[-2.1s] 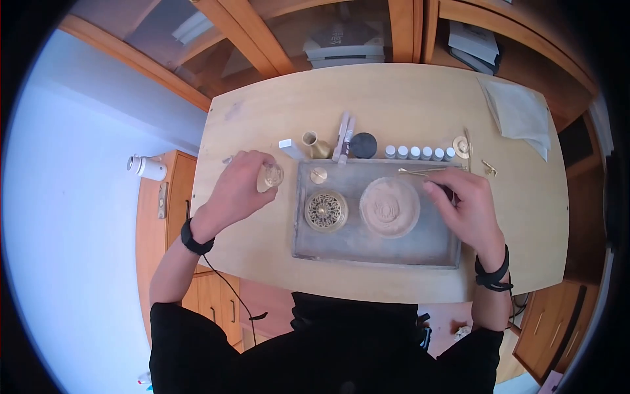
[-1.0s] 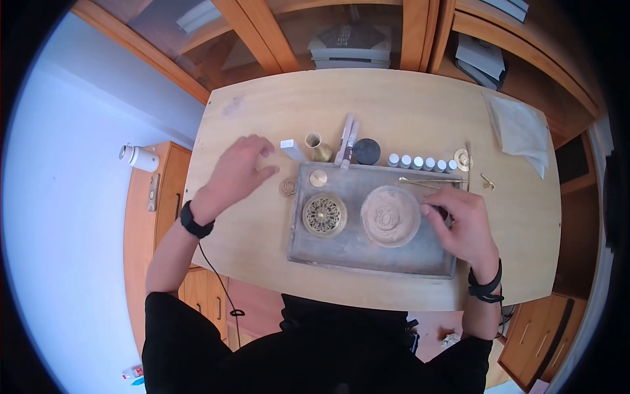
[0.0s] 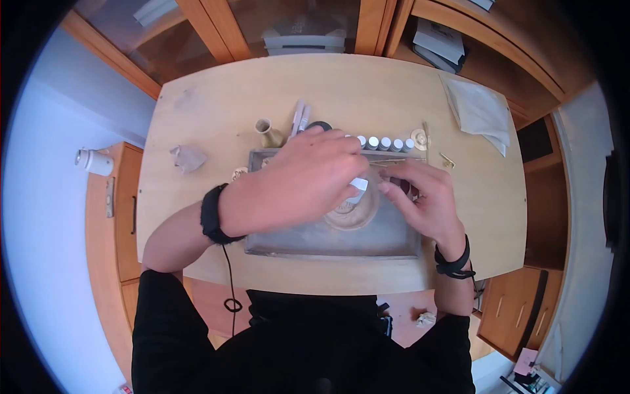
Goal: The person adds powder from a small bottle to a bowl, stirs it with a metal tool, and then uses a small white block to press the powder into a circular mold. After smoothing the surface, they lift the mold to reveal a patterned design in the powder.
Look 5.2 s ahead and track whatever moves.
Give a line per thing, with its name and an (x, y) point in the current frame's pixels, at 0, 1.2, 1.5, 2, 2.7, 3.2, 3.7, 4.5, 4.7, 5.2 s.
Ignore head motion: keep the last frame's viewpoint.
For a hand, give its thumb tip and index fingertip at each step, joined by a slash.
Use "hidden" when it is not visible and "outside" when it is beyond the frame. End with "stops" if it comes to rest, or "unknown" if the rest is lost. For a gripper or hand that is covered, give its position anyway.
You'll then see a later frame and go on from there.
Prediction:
small white rectangular block: (357, 190) (354, 192) (361, 198) (357, 192) (360, 189) (365, 186) (359, 192) (355, 188) (363, 186) (356, 206)
left hand: (348, 190)/(355, 175) (313, 177)/(311, 173) (318, 181)/(325, 174) (315, 179)/(315, 179) (316, 195)/(327, 180) (321, 196)/(332, 180) (308, 207)/(315, 185) (311, 207)/(323, 186) (315, 205)/(327, 184) (307, 206)/(311, 184)
right hand: (381, 188)/(385, 176) (356, 198)/(365, 191) (355, 208)/(366, 195) (356, 200)/(354, 184) (370, 192)/(367, 183) (358, 192)/(369, 180) (357, 196)/(349, 185) (346, 191)/(344, 182) (350, 198)/(360, 184) (359, 204)/(344, 195)

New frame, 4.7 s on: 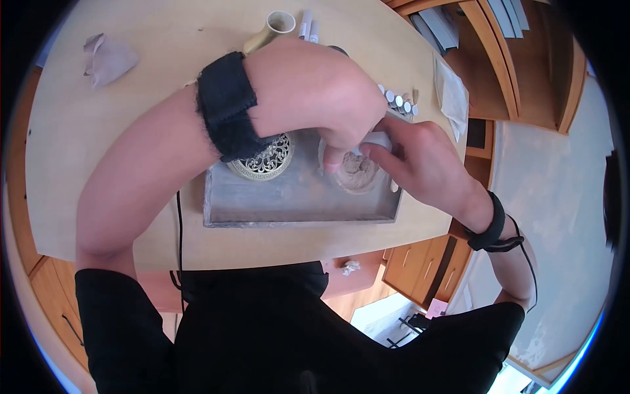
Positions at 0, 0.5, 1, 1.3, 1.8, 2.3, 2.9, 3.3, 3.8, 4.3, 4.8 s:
small white rectangular block: (373, 143) (362, 166) (375, 155) (367, 155) (368, 150) (373, 147) (372, 139) (360, 141) (360, 163) (369, 140) (362, 138)
left hand: (321, 157)/(331, 130) (321, 160)/(323, 128) (324, 160)/(324, 123) (322, 159)/(321, 123) (323, 163)/(325, 127) (325, 166)/(328, 127) (318, 160)/(339, 126) (316, 160)/(341, 122) (322, 166)/(343, 127) (326, 170)/(352, 124) (326, 163)/(358, 123)
right hand: (369, 158)/(378, 142) (381, 168)/(370, 154) (403, 159)/(390, 146) (379, 163)/(378, 152) (400, 154)/(385, 144) (394, 156)/(391, 144) (391, 154)/(394, 140) (370, 152)/(375, 135) (382, 166)/(379, 152) (381, 154)/(384, 133) (364, 153)/(369, 140)

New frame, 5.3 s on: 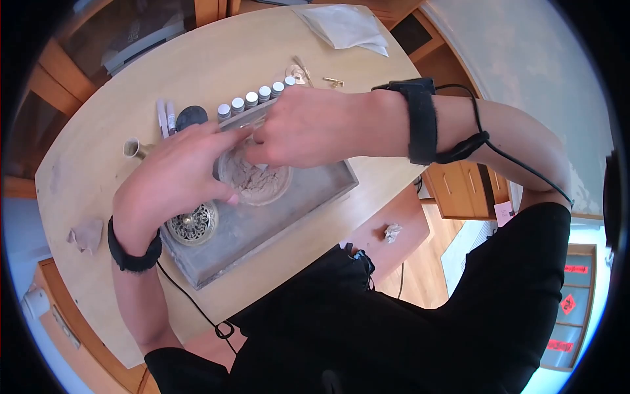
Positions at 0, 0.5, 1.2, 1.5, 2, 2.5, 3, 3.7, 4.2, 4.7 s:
small white rectangular block: (258, 161) (260, 161) (254, 166) (251, 178) (263, 162) (268, 138) (264, 170) (260, 152) (269, 163) (266, 179)
left hand: (226, 203)/(240, 137) (231, 203)/(242, 142) (234, 204)/(235, 149) (240, 202)/(238, 144) (238, 203)/(238, 143) (247, 181)/(229, 152) (234, 132)/(211, 170) (235, 172)/(234, 102) (257, 206)/(250, 135) (251, 208)/(248, 130)
right hand: (275, 160)/(267, 149) (276, 164)/(269, 145) (269, 173)/(265, 155) (265, 186)/(263, 169) (278, 150)/(274, 139) (276, 147)/(280, 125) (273, 181)/(272, 159) (264, 158)/(272, 140) (284, 157)/(278, 140) (281, 182)/(282, 165)

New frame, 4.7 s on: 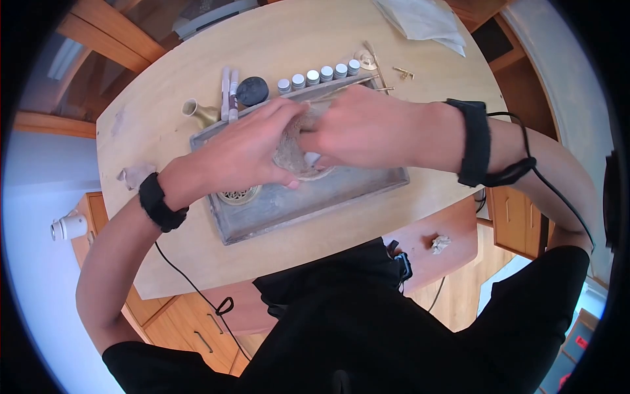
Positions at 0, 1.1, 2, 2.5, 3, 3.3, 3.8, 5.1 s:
small white rectangular block: (312, 158) (307, 118) (308, 139) (302, 135) (309, 136) (312, 136) (321, 137) (245, 168)
ornate perforated brass lid: (238, 192) (238, 192) (238, 192) (238, 192) (238, 192) (238, 192) (238, 192) (191, 164)
left hand: (292, 182)/(303, 107) (297, 184)/(307, 111) (291, 183)/(303, 112) (293, 183)/(301, 114) (293, 183)/(300, 113) (290, 181)/(301, 109) (232, 183)/(215, 170) (198, 156)/(191, 150)
right hand: (325, 163)/(331, 147) (323, 121)/(327, 105) (317, 123)/(315, 107) (316, 138)/(321, 120) (316, 147)/(317, 135) (315, 144)/(323, 129) (321, 146)/(345, 129) (256, 179)/(273, 154)

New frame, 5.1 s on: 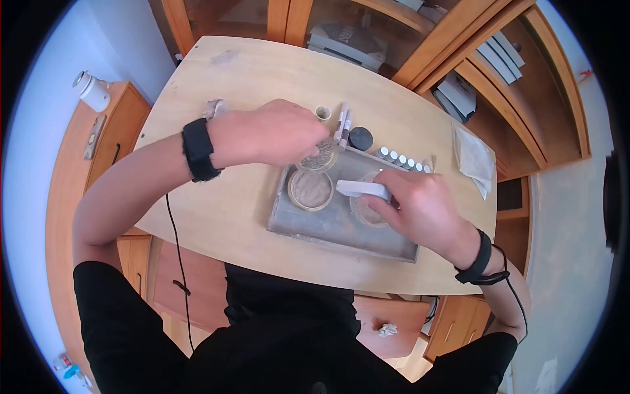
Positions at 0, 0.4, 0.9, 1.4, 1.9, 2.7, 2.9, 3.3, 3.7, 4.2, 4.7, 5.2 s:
small white rectangular block: (362, 189) (330, 194) (313, 187) (316, 184) (319, 179) (319, 183) (320, 180) (312, 185) (318, 175) (317, 181) (319, 177) (312, 184)
ornate perforated brass lid: (315, 154) (291, 157) (288, 161) (264, 166) (255, 181) (256, 185) (249, 195) stops
left hand: (312, 151)/(306, 142) (281, 153)/(274, 144) (278, 152)/(270, 146) (263, 155)/(250, 149) (247, 171)/(239, 168) (251, 180)/(242, 174) (252, 176)/(247, 165) (288, 202)/(303, 170) stops
right hand: (367, 201)/(386, 194) (345, 201)/(352, 193) (328, 192)/(324, 184) (328, 187)/(331, 178) (323, 184)/(334, 177) (321, 191)/(333, 183) (329, 187)/(339, 179) (334, 186)/(329, 181) (336, 179)/(336, 169) (336, 185)/(330, 175) (322, 187)/(330, 175) (328, 186)/(327, 178)

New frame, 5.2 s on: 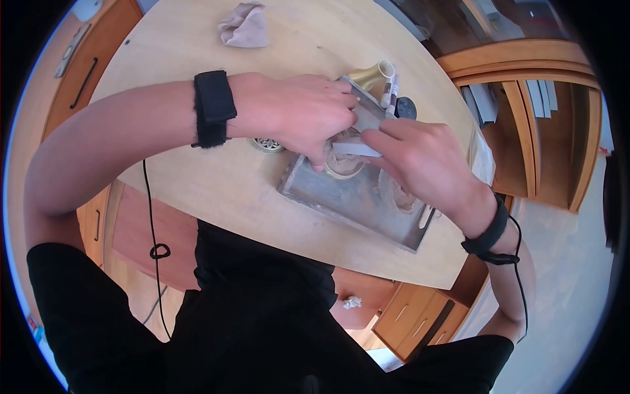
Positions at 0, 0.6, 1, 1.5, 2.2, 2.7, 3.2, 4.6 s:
right hand: (377, 158)/(379, 148) (367, 150)/(372, 139) (364, 150)/(362, 138) (372, 153)/(378, 141) (391, 147)/(376, 142) (361, 166)/(364, 156) (371, 165)/(369, 154) (383, 158)/(381, 146)

